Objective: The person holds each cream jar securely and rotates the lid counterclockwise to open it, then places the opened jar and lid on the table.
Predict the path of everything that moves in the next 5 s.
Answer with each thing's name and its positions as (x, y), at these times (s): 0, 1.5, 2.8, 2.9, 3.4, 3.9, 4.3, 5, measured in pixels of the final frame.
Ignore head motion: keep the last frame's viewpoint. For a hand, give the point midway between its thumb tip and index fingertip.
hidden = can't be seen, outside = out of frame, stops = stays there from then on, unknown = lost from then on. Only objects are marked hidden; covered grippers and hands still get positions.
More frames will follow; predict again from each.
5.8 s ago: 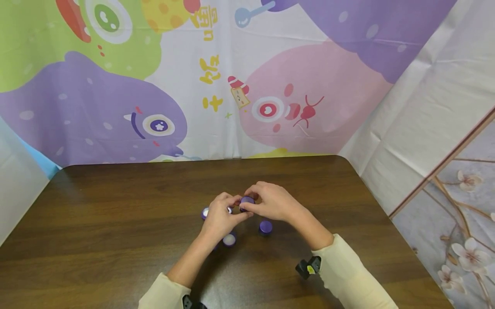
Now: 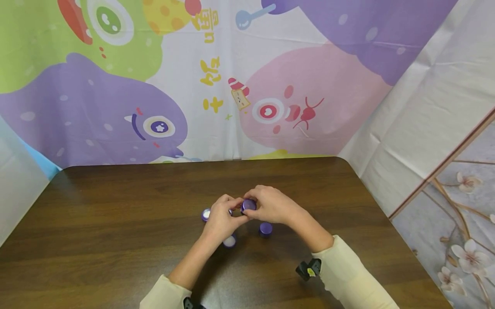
purple jar lid with white lining: (249, 205) (253, 205) (260, 209) stops
right hand: (243, 204) (250, 205) (258, 206) (258, 207) (258, 207) stops

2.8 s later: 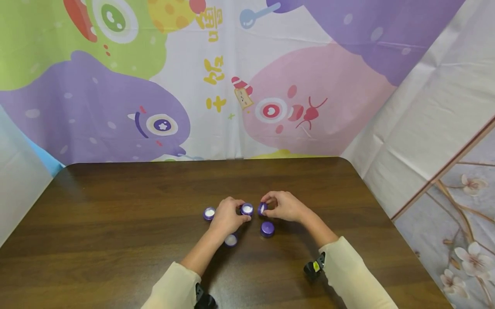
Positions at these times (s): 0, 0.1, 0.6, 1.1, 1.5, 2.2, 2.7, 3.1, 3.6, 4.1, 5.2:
small purple cream jar with lid: (268, 229) (268, 229) (268, 229) (268, 229) (268, 229) (268, 229) (268, 229) (268, 229) (267, 228) (265, 222) (245, 215)
left hand: (246, 208) (245, 208) (246, 210) (247, 211) (247, 209) (248, 206) (251, 216) (259, 226) (261, 231) (261, 223) (242, 216)
right hand: (260, 206) (260, 206) (260, 207) (262, 207) (262, 206) (264, 206) (267, 215) (268, 222) (266, 226) (263, 219) (241, 212)

